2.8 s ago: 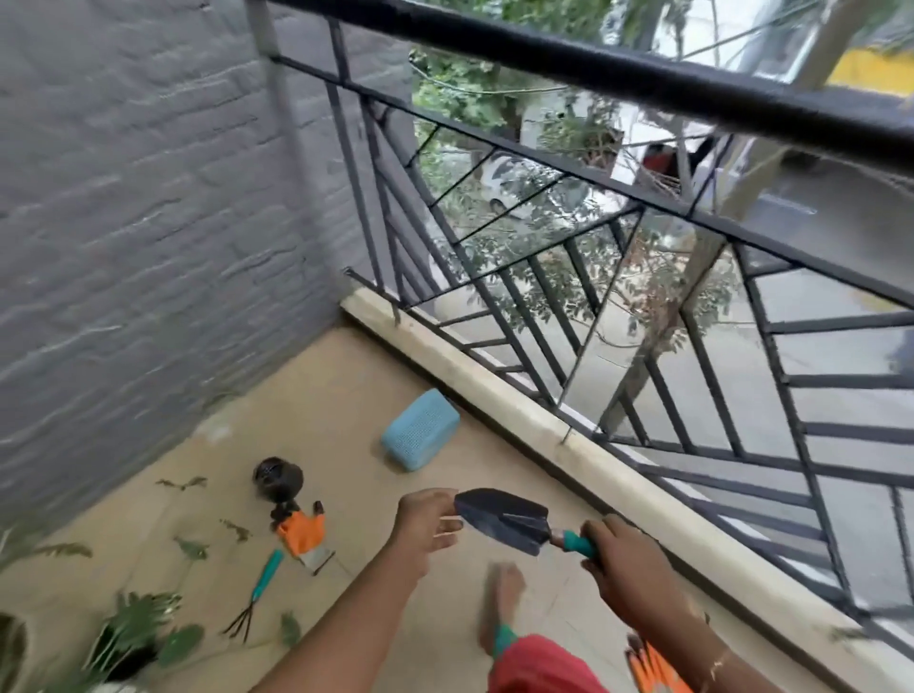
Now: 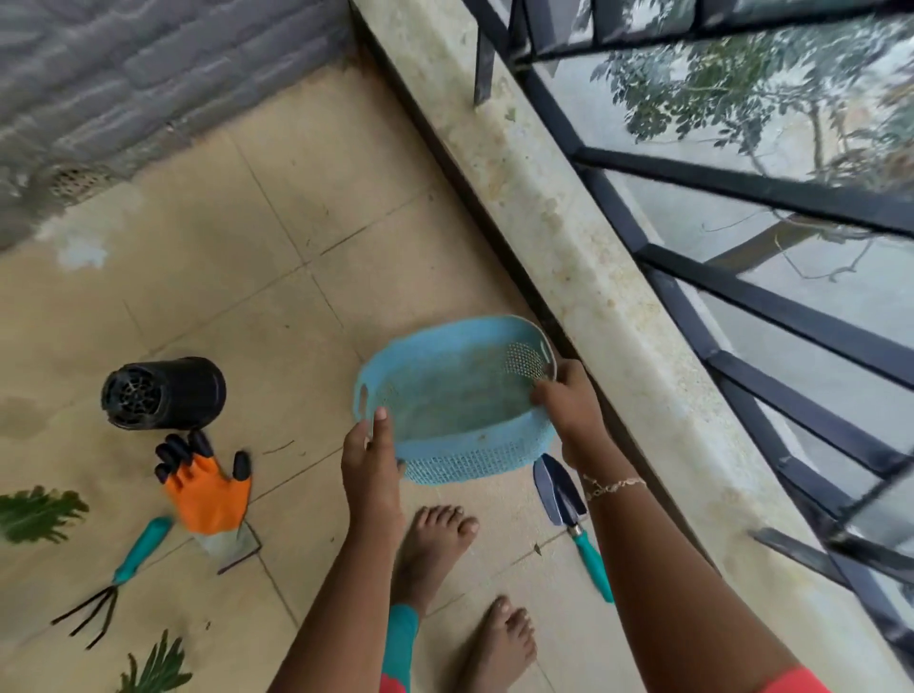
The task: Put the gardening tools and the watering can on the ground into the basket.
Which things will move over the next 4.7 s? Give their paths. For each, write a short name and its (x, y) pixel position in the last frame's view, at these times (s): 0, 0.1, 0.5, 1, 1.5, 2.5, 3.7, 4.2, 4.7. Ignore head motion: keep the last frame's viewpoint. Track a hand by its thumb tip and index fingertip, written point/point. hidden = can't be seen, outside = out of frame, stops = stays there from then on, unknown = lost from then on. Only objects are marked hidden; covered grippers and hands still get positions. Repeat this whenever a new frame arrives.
light blue plastic basket: (454, 400) (457, 397) hidden hidden hidden hidden outside outside hidden
right hand: (528, 387)/(537, 375) (551, 418)/(558, 392) unknown

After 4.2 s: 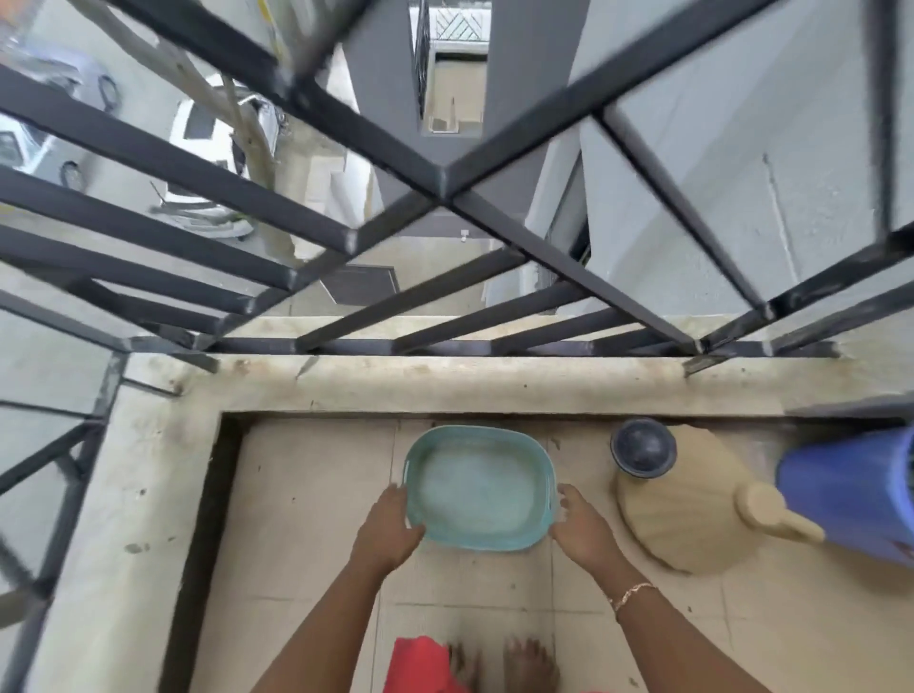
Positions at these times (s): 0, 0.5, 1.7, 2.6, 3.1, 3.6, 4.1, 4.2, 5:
left hand: (437, 515)/(407, 483) outside unknown
right hand: (550, 526)/(551, 490) outside unknown

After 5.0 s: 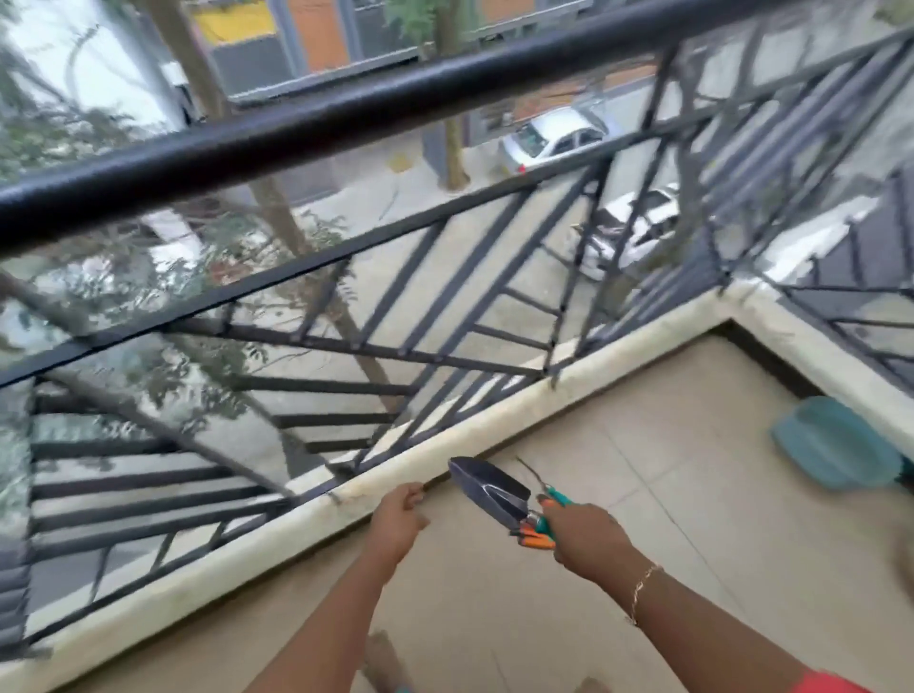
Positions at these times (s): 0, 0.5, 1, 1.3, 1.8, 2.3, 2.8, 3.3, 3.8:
black trowel with teal handle: (511, 507) (813, 525) outside outside outside (847, 444) (833, 448) stops
left hand: (420, 523)/(420, 490) (709, 481)/(708, 456) (847, 366)/(842, 356) outside outside (805, 398)/(832, 401) (789, 406)/(815, 413) (907, 352)/outside outside/(882, 322)
right hand: (560, 530)/(547, 510) (884, 586)/(861, 562) outside outside outside (875, 452)/(863, 456) (859, 457)/(852, 457) outside outside

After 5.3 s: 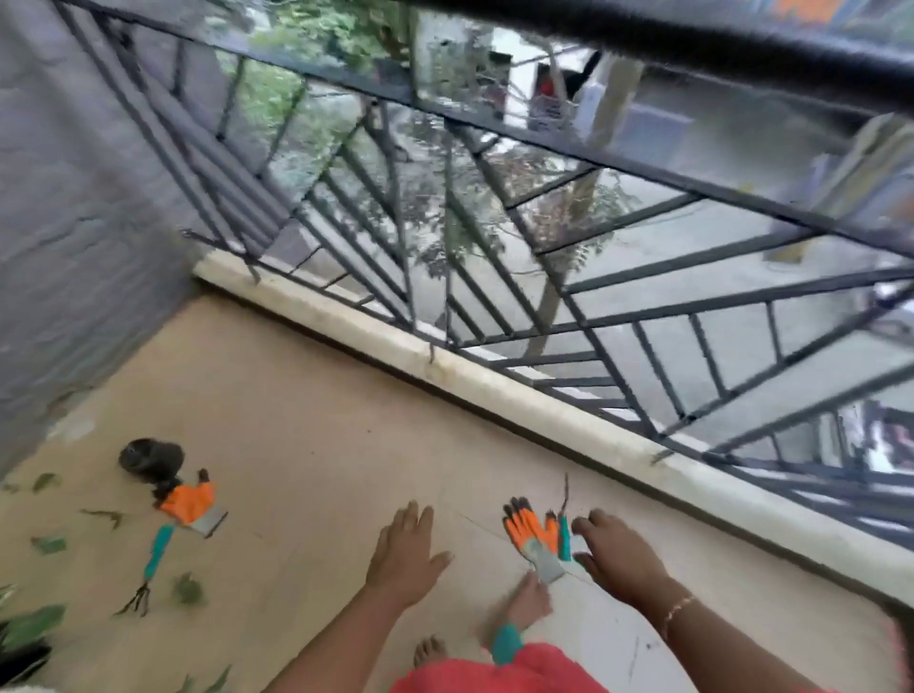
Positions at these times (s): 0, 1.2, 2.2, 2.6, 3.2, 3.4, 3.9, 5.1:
thin metal weeder with teal handle: (564, 520) (568, 513) (729, 624) outside outside outside outside outside
left hand: (447, 542)/(428, 495) (594, 449)/(595, 458) (712, 538)/(719, 543) outside outside outside outside outside
right hand: (573, 550)/(573, 526) (571, 524)/(573, 523) (733, 645)/(737, 645) outside outside outside outside outside

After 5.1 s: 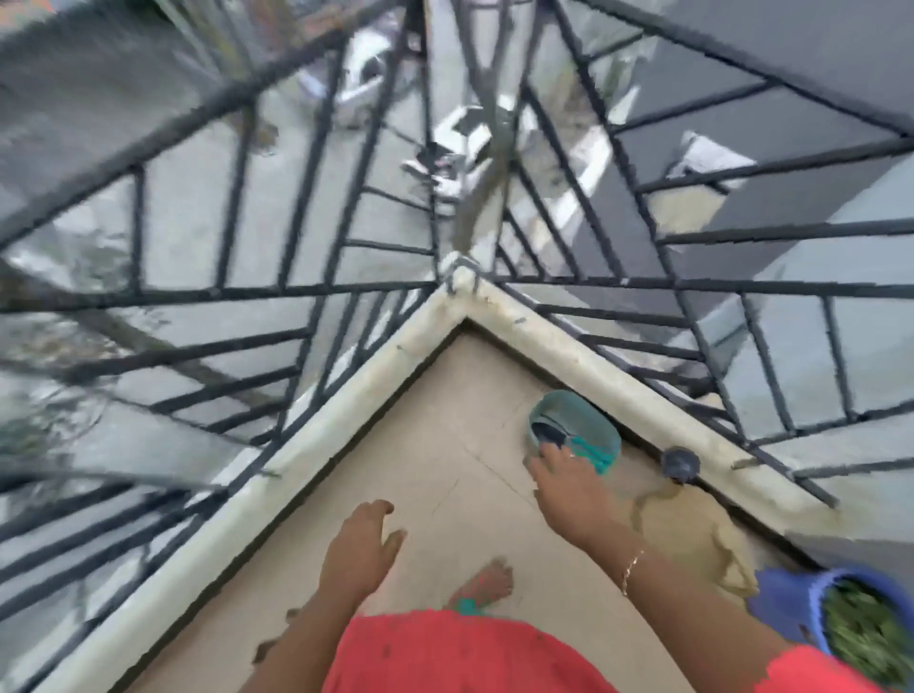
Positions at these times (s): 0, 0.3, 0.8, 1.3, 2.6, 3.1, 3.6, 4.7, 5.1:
left hand: (401, 529)/(391, 505) outside outside outside unknown
right hand: (550, 511)/(539, 473) (403, 628)/(369, 596) outside outside outside outside outside unknown

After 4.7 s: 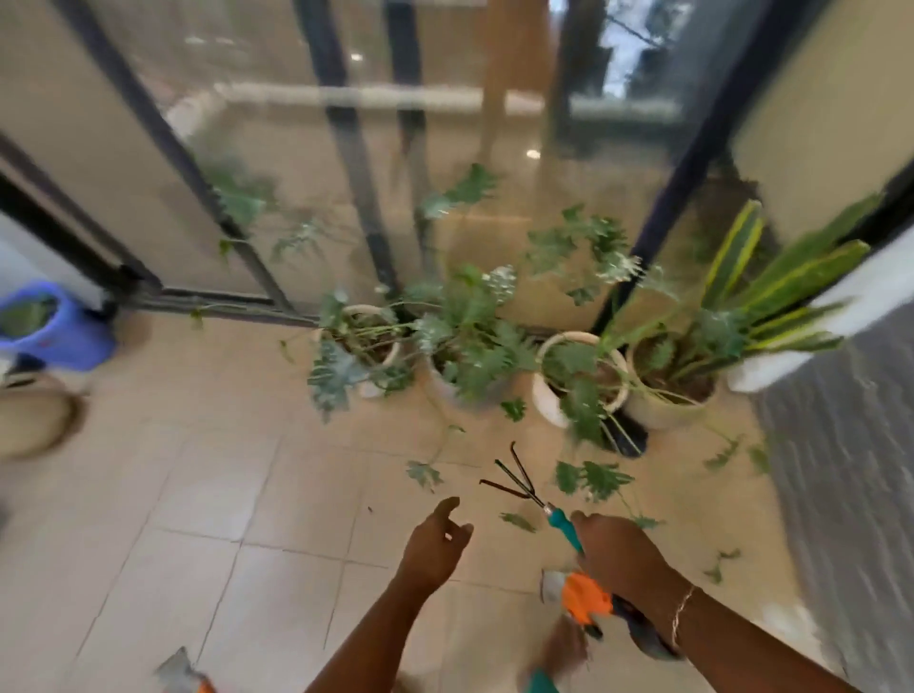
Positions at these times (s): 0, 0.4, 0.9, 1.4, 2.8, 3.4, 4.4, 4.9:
three-pronged hand rake with teal handle: (550, 510) (254, 529) (16, 515) outside outside outside outside outside
left hand: (470, 523)/(460, 497) (135, 591)/(128, 561) outside outside outside outside outside outside
right hand: (574, 542)/(572, 514) (272, 558)/(278, 524) (46, 512)/(50, 495) outside outside outside outside outside

